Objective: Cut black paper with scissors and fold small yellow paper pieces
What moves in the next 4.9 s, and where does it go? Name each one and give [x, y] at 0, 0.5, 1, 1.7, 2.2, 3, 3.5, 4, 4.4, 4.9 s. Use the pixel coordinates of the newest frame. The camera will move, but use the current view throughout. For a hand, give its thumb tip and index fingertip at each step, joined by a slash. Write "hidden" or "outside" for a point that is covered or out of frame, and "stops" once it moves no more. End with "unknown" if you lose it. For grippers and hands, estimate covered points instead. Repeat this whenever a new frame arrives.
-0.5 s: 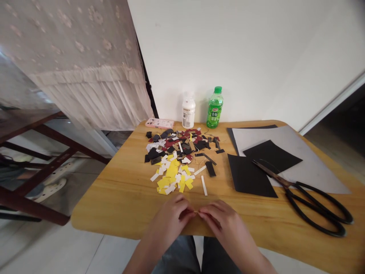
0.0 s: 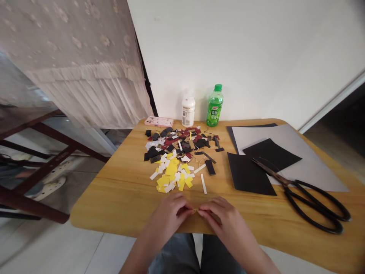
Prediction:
small stack of yellow paper pieces: [196, 210] [195, 210] [196, 210] [207, 241] [197, 224] [206, 233] [207, 249] [209, 220] [213, 241] [207, 241]
left hand: [190, 210]/[192, 215] [187, 211]/[190, 215] [188, 211]/[190, 215] [214, 269]/[216, 235] [194, 231]/[198, 221] [203, 230]/[209, 232] [208, 264]/[203, 228] [207, 228]/[203, 214] [217, 261]/[220, 243] [207, 254]/[212, 237]
right hand: [203, 210]/[199, 213] [207, 209]/[202, 207] [205, 216]/[201, 209] [210, 241]/[220, 229] [211, 236]/[217, 230] [205, 242]/[223, 236] [217, 241]/[215, 224] [213, 216]/[238, 220] [220, 237]/[246, 257] [226, 252]/[245, 271]

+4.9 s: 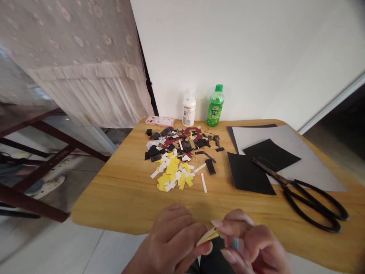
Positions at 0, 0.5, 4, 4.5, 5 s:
large black-handled scissors: [297, 192] [297, 192] hidden hidden [246, 207]
small stack of yellow paper pieces: [208, 237] [209, 230] [194, 198] [200, 203] [177, 195]
left hand: [209, 249]/[213, 233] [207, 235]/[209, 254] [189, 191]/[187, 225] [194, 196]/[192, 230] [176, 192]/[166, 214]
right hand: [226, 248]/[245, 266] [220, 222]/[234, 238] unknown

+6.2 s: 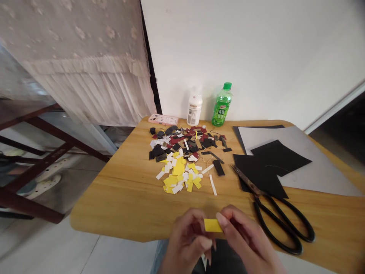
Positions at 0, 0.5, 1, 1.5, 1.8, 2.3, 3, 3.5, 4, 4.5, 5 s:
small stack of yellow paper pieces: [213, 225] [201, 226] [208, 229] [208, 223] [212, 230] [210, 229] [209, 219] [209, 218] [200, 221] [197, 229] [196, 221]
small yellow paper piece: hidden hidden [199, 178] [217, 225] [215, 229] hidden hidden hidden hidden hidden hidden
small yellow paper piece: hidden hidden hidden hidden hidden hidden hidden hidden hidden [191, 179] [202, 205]
left hand: [211, 244]/[213, 230] [205, 232]/[202, 222] [213, 236]/[208, 224] [214, 229]/[212, 219] [219, 239]/[212, 226] [219, 237]/[215, 226] [212, 226]/[209, 216] [209, 226]/[209, 214] [201, 224]/[200, 215] [201, 236]/[198, 224] [199, 222]/[196, 215]
right hand: [217, 215]/[224, 238] [209, 188]/[213, 198] [203, 181]/[199, 180] [221, 224]/[227, 199] [220, 232]/[223, 200] [217, 245]/[222, 205] [209, 229]/[229, 226] [205, 221]/[230, 228] [206, 194]/[214, 198] [193, 178]/[190, 175] [195, 211]/[206, 203]

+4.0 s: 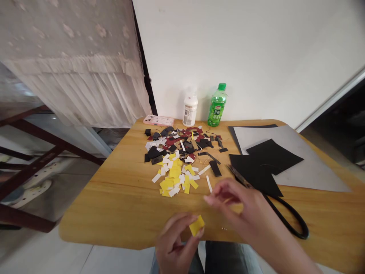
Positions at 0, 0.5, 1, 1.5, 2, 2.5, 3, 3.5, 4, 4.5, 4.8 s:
small stack of yellow paper pieces: [197, 225] [194, 234] [193, 226] [195, 236] [196, 232] [197, 225] [204, 221] [204, 218] [204, 219] [205, 225] [205, 226]
small yellow paper piece: hidden [187, 181] [198, 208] [202, 225] [200, 225] [206, 218] [208, 215] [212, 213] [211, 219] [207, 223] hidden
left hand: [198, 228]/[197, 219] [198, 241]/[195, 228] [196, 227]/[193, 219] [200, 237]/[198, 227] [201, 232]/[196, 222] [200, 224]/[197, 218] [204, 220]/[205, 214] [202, 217]/[205, 213] [203, 219]/[206, 214] [211, 225]/[207, 219] [212, 227]/[208, 221]
right hand: [202, 197]/[211, 200] [189, 180]/[187, 177] [191, 216]/[203, 207] [200, 239]/[211, 224] [198, 230]/[213, 219] [206, 219]/[219, 220] [218, 219]/[217, 228] [216, 214]/[223, 227] [212, 215]/[223, 224] [206, 221]/[216, 223] [204, 223]/[215, 226]

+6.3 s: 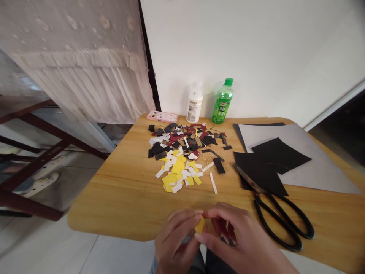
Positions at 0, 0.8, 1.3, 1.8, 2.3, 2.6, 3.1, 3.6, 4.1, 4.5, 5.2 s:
small stack of yellow paper pieces: [200, 225] [185, 225] [189, 216] [191, 216] [194, 217] [194, 217] [194, 219] [192, 222] stops
yellow paper rectangle: hidden hidden [198, 183] [197, 207] [198, 209] [198, 210] [197, 213] [196, 215] [195, 217] [209, 204] [221, 197]
small yellow paper piece: hidden hidden [198, 188] [199, 203] hidden hidden hidden hidden [212, 226] [224, 212] [235, 196]
left hand: [201, 228]/[202, 218] [191, 230]/[189, 218] [191, 215]/[191, 208] [192, 214]/[191, 208] [192, 217]/[195, 209] [192, 217]/[195, 208] [192, 218]/[195, 210] [192, 219]/[194, 214] stops
right hand: [197, 230]/[201, 223] [184, 176]/[180, 175] [193, 170]/[191, 169] [199, 191]/[198, 191] [199, 196]/[200, 195] [200, 197]/[200, 196] [197, 199]/[199, 199] [199, 200]/[200, 201] [202, 214]/[197, 211] [209, 202]/[209, 204] [228, 189]/[228, 189]

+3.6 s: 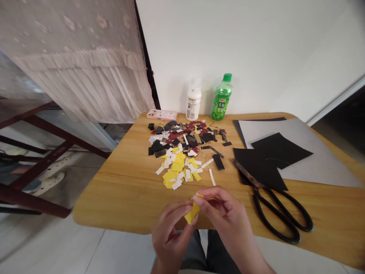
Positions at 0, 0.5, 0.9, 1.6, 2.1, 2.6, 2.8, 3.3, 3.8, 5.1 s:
small stack of yellow paper pieces: [190, 216] [189, 218] [188, 216] [189, 216] [191, 221] [193, 221] [193, 221] [191, 223] [186, 225] [177, 229]
yellow paper rectangle: [194, 209] [194, 211] [208, 199] [221, 192] stops
small yellow paper piece: hidden [209, 219] [221, 206] [233, 191] [195, 222] [195, 220] [195, 220] hidden hidden hidden
left hand: [191, 213]/[191, 209] [189, 214]/[190, 210] [188, 215]/[189, 209] [190, 215]/[190, 209] [193, 218]/[194, 211] [198, 219]/[196, 212] [198, 220]/[197, 213] [196, 224]/[195, 214] [193, 233]/[187, 217] [187, 240]/[188, 222]
right hand: [196, 195]/[198, 196] [199, 208]/[195, 206] [207, 197]/[208, 199] [226, 184]/[227, 185] [194, 208]/[202, 214] [191, 212]/[201, 213] [191, 215]/[200, 213] [189, 216]/[199, 215] [186, 222]/[193, 231] [186, 165]/[184, 162]

